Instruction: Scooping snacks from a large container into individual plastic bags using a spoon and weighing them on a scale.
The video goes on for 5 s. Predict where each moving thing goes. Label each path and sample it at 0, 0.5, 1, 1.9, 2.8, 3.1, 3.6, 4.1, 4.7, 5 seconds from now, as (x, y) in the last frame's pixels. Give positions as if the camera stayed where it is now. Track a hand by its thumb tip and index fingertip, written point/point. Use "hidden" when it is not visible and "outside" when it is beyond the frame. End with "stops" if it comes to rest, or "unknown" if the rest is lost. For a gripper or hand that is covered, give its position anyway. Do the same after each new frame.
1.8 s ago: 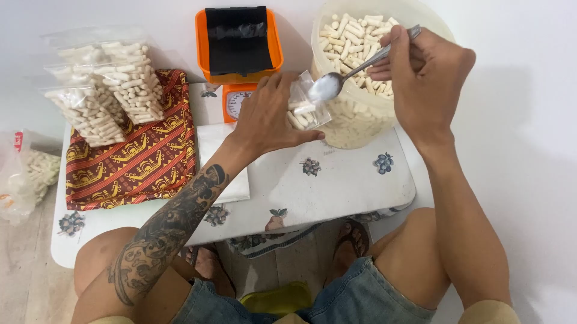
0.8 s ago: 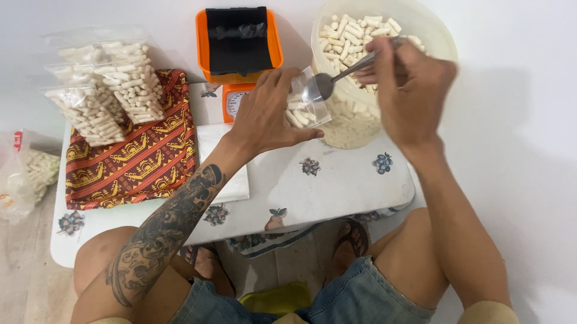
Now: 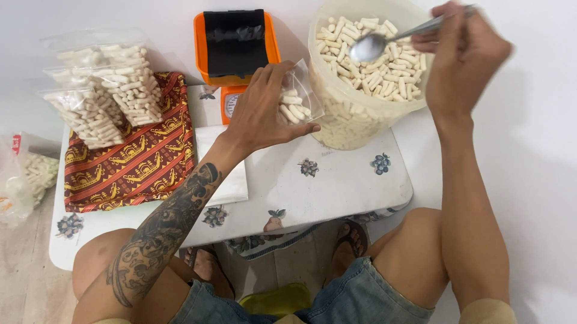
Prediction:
metal spoon: (408, 33) (385, 55) (377, 59) (397, 49) (357, 54) (343, 69) (346, 64) (346, 70) (373, 60) (390, 56)
right hand: (452, 5)/(429, 14) (412, 28)/(397, 43) (399, 30)/(385, 43) (433, 20)/(414, 37) (390, 25)/(370, 36) (366, 42)/(351, 51) (378, 37)/(360, 47) (375, 42)/(361, 56) (391, 34)/(378, 51) (418, 31)/(400, 47)

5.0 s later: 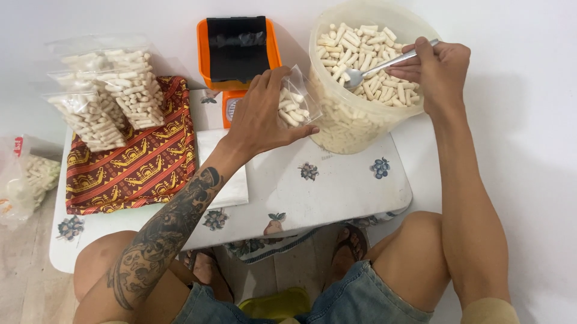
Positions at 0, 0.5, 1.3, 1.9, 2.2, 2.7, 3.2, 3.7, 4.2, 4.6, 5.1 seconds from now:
metal spoon: (389, 62) (398, 59) (355, 69) (391, 54) (352, 88) (348, 90) hidden hidden hidden hidden hidden
clear zip bag of white snacks: (296, 103) (299, 106) (301, 111) (296, 99) (293, 97) (271, 85) (263, 82) (243, 7) (236, 11) (237, 22) (236, 21)
left hand: (318, 130)/(291, 72) (321, 134)/(294, 77) (321, 139)/(295, 84) (322, 125)/(289, 68) (323, 122)/(286, 67) (306, 96)/(257, 56) (286, 100)/(236, 54) (229, 34)/outside (218, 37)/outside (224, 46)/(202, 6) (223, 40)/(196, 1)
right hand: (417, 39)/(399, 54) (434, 31)/(416, 48) (380, 37)/(365, 56) (417, 34)/(400, 38) (354, 79)/(371, 105) (290, 138)/(301, 125) (281, 102)/(280, 103) (278, 19)/(273, 15) (268, 28)/(262, 8) (261, 38)/(258, 13) (257, 46)/(255, 12)

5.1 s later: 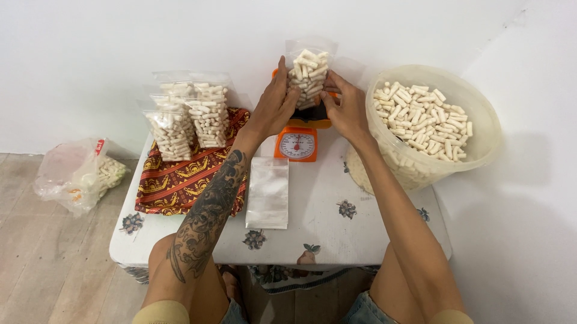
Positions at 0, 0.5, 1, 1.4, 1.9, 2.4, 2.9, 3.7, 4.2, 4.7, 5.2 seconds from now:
clear zip bag of white snacks: (309, 73) (317, 66) (321, 120) (322, 159) (318, 175) (316, 179) (316, 181) (319, 180) (317, 178) (313, 179) (309, 180)
left hand: (297, 87)/(281, 56) (302, 79)/(294, 46) (301, 131)/(306, 108) (300, 159)/(302, 162) (308, 170)/(310, 156) (312, 170)/(316, 163) (311, 169)/(316, 164) (316, 173)/(319, 164) (317, 170)/(320, 160) (308, 174)/(313, 165) (303, 172)/(306, 166)
right hand: (322, 93)/(325, 67) (333, 88)/(336, 62) (341, 128)/(340, 121) (340, 162)/(338, 156) (334, 172)/(331, 160) (328, 169)/(326, 162) (327, 169)/(326, 168) (330, 169)/(329, 169) (337, 171)/(336, 170) (322, 170)/(321, 170) (312, 166)/(313, 166)

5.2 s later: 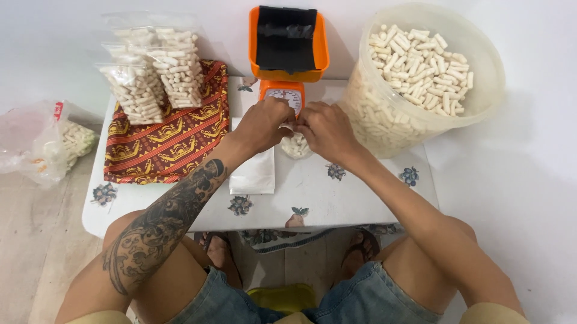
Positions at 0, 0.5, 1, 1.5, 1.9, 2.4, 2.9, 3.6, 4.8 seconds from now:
clear zip bag of white snacks: (296, 141) (301, 137) (304, 122) (310, 114) (307, 114) (310, 112) (310, 116) (312, 147) (308, 128)
left hand: (289, 133)/(292, 126) (303, 119)/(305, 122) (299, 136)/(304, 89) (293, 142)/(296, 115) (295, 119)/(297, 117) (286, 104)/(293, 114) (284, 114)/(289, 88) (307, 135)/(310, 131) (316, 119)/(317, 112)
right hand: (298, 126)/(300, 125) (317, 124)/(318, 125) (326, 117)/(325, 116) (335, 108)/(336, 109) (336, 106)/(336, 108) (341, 104)/(344, 107) (334, 109)/(335, 108) (319, 135)/(321, 135) (327, 122)/(330, 96)

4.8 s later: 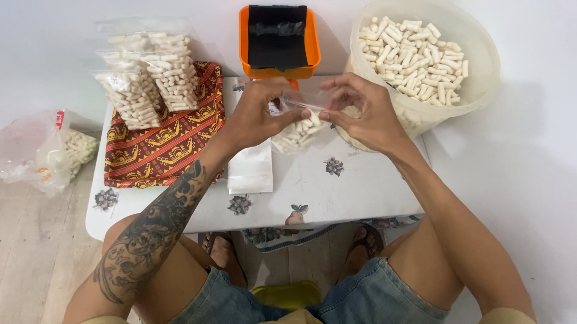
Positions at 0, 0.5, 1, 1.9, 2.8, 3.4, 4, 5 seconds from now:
clear zip bag of white snacks: (300, 125) (304, 117) (304, 111) (296, 97) (311, 115) (308, 111) (309, 116) (305, 114)
left hand: (307, 116)/(308, 108) (315, 103)/(315, 97) (316, 98)/(313, 92) (299, 70)/(280, 90) (314, 87)/(303, 83) (315, 94)/(313, 84) (318, 97)/(312, 82) (308, 92)/(309, 87)
right hand: (318, 118)/(320, 91) (317, 104)/(322, 98) (313, 99)/(318, 91) (297, 111)/(330, 75) (323, 101)/(315, 93) (316, 104)/(322, 91) (321, 96)/(330, 95) (325, 89)/(329, 84)

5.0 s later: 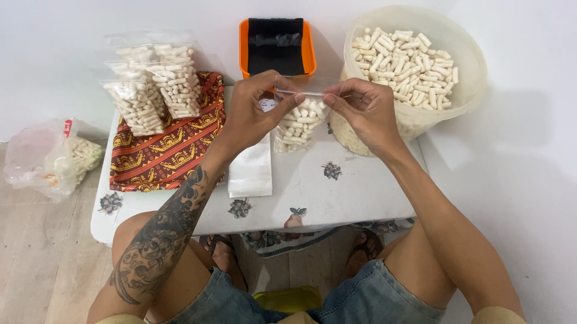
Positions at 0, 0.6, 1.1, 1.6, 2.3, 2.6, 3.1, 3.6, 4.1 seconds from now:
left hand: (302, 97)/(303, 92) (304, 98)/(304, 92) (303, 100)/(303, 94) (306, 104)/(308, 97) (308, 108)/(310, 102) (310, 108)/(310, 100) (304, 108)/(307, 101) (301, 103)/(302, 94) (297, 104)/(299, 96)
right hand: (319, 95)/(323, 90) (323, 91)/(324, 92) (318, 101)/(319, 95) (316, 102)/(318, 99) (311, 109)/(311, 104) stops

